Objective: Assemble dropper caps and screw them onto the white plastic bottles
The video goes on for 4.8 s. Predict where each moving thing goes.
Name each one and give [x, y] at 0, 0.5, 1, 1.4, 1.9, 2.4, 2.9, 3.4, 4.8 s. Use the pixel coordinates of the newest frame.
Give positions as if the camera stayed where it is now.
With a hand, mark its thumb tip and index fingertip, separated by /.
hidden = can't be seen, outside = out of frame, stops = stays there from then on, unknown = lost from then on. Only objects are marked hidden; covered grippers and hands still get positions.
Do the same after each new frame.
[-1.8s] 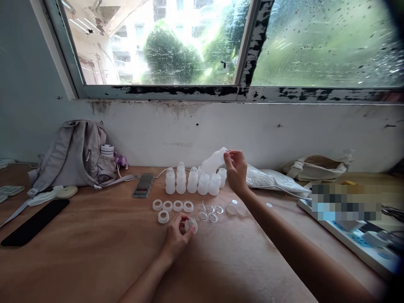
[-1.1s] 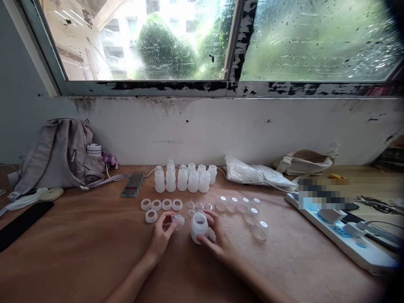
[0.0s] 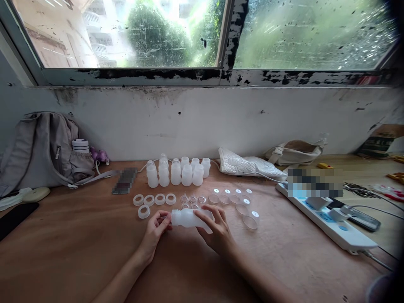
white plastic bottle: [191, 219] [191, 224] [189, 225] [189, 225] [188, 228] [182, 247] [188, 255] [181, 233] [172, 226]
white screw ring with clear teat: [168, 218] [168, 218] [165, 218] [166, 219] [166, 220] [163, 227] [164, 237] [171, 213] [188, 219]
clear dome cap: [251, 221] [251, 221] [251, 221] [251, 221] [251, 221] [251, 221] [251, 221] [251, 221] [196, 217]
left hand: [171, 215]/[172, 217] [171, 218]/[172, 214] [168, 214]/[166, 207] [168, 214]/[168, 211] [169, 214]/[173, 210] [172, 220]/[173, 223] [174, 231]/[173, 232] [178, 224]/[181, 218] [179, 229]/[176, 218]
right hand: [202, 223]/[194, 213] [195, 232]/[192, 215] [192, 233]/[190, 216] [192, 232]/[191, 215] [189, 237]/[189, 221] [179, 255]/[179, 239] [191, 244]/[171, 254] [186, 231]/[183, 224] [199, 215]/[195, 207]

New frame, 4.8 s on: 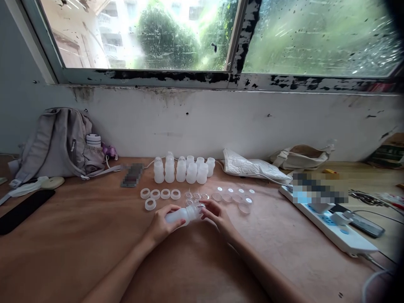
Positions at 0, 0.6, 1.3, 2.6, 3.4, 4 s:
white plastic bottle: [177, 217] [175, 221] [176, 220] [178, 228] [181, 221] [187, 201]
white screw ring with clear teat: [193, 212] [191, 214] [192, 216] [194, 225] [195, 215] [206, 198]
clear dome cap: [200, 210] [200, 210] [203, 210] [202, 224] [202, 213] [213, 199]
left hand: [184, 221]/[182, 211] [182, 216]/[182, 212] [183, 221]/[181, 212] [187, 231]/[184, 220] [186, 225]/[184, 211] [170, 212]/[170, 198]
right hand: [203, 209]/[200, 202] [205, 216]/[202, 206] [207, 214]/[204, 206] [199, 228]/[196, 217] [202, 213]/[198, 205] [216, 195]/[212, 192]

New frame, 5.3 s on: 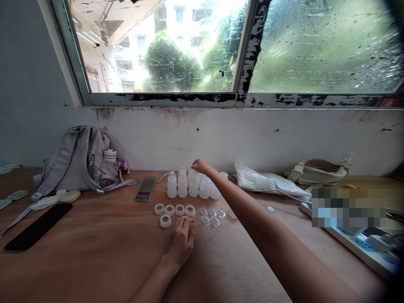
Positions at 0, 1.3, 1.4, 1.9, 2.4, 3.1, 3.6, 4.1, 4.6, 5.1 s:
white screw ring: [165, 221] [189, 232] [189, 231] [210, 228] [217, 241] stops
clear silicone teat: [215, 221] [221, 224] [220, 224] [228, 228] [223, 240] [219, 236] [216, 239] stops
left hand: [193, 226]/[197, 224] [193, 233]/[195, 223] [193, 233]/[192, 221] [217, 236]/[213, 221] [220, 249]/[219, 232] [216, 248]/[220, 227] [215, 239]/[217, 230] [212, 238]/[217, 233] [215, 234]/[217, 232] [215, 233]/[215, 239]
right hand: [192, 167]/[193, 166] [222, 230]/[220, 224] [222, 230]/[220, 225] [226, 231]/[223, 223] [222, 239]/[219, 231] [217, 236]/[217, 231] [218, 235]/[214, 233] [217, 237]/[218, 239] [219, 234]/[213, 233] [219, 234]/[210, 233]

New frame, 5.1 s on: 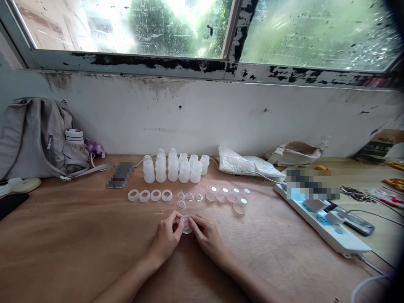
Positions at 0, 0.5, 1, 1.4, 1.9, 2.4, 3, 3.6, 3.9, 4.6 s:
white screw ring: [186, 224] [187, 225] [187, 220] [186, 221] [186, 221] [185, 221] [185, 223] [205, 204] [205, 203] [202, 206]
clear silicone teat: [186, 226] [187, 227] [187, 222] [187, 223] [186, 223] [186, 222] [187, 223] [210, 204] [210, 203] [206, 205]
white plastic bottle: [184, 173] [184, 173] [184, 173] [184, 173] [184, 173] [184, 173] [184, 173] [184, 173] [185, 172] [179, 220]
left hand: [185, 219]/[186, 223] [185, 221]/[185, 225] [186, 225]/[187, 219] [184, 228]/[186, 219] [183, 227]/[186, 220] [184, 225]/[186, 219] [183, 219]/[186, 217] [187, 172]/[185, 166] [189, 169]/[188, 169] [178, 221]/[182, 212]
right hand: [190, 220]/[182, 218] [188, 221]/[182, 220] [190, 224]/[186, 218] [189, 225]/[186, 219] [189, 225]/[187, 220] [189, 223]/[187, 222] [193, 216]/[189, 212] [212, 199]/[214, 207] [213, 199]/[215, 206] [209, 202]/[208, 205]

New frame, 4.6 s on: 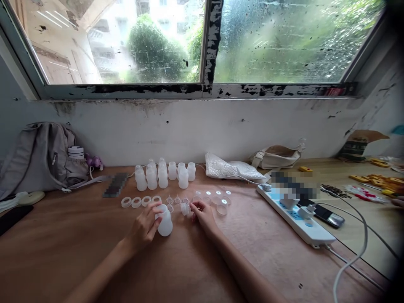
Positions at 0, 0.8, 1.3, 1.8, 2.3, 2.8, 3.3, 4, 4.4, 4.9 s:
white screw ring: [185, 207] [181, 204] [176, 212] [176, 214] [176, 216] [176, 216] [178, 219] [177, 215] [181, 220] [185, 221]
clear silicone teat: [189, 206] [185, 204] [181, 210] [181, 212] [182, 214] [182, 214] [183, 218] [182, 212] [186, 216] [188, 216]
white plastic bottle: [163, 221] [161, 217] [162, 220] [162, 223] [163, 224] [163, 224] [164, 227] [167, 227] [171, 239] [175, 242]
left hand: [160, 219]/[164, 212] [165, 225]/[161, 207] [160, 227]/[162, 212] [160, 228]/[163, 212] [161, 229]/[164, 213] [162, 231]/[165, 214] [164, 235]/[167, 217] [168, 232]/[168, 216] [169, 233]/[179, 235] [177, 246]/[183, 242]
right hand: [190, 203]/[191, 206] [188, 206]/[188, 205] [184, 209]/[184, 209] [184, 209]/[184, 211] [184, 209]/[187, 217] [183, 209]/[188, 219] [183, 210]/[192, 223] [177, 216]/[175, 207] [177, 219]/[172, 211] [178, 218]/[176, 213]

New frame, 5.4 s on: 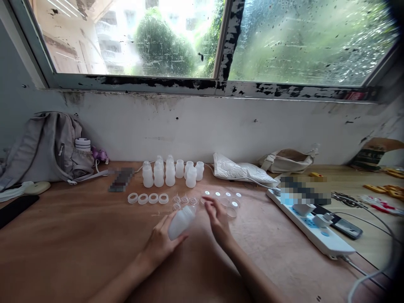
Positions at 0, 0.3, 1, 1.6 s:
white screw ring: [190, 212] [187, 214] [191, 215] [191, 228]
clear silicone teat: [195, 208] [192, 211] [196, 212] [197, 227]
clear dome cap: [232, 210] [232, 207] [198, 213] [199, 227]
right hand: [206, 202]/[204, 198] [231, 202]/[235, 199] [197, 209]/[195, 205] [194, 210]/[193, 221]

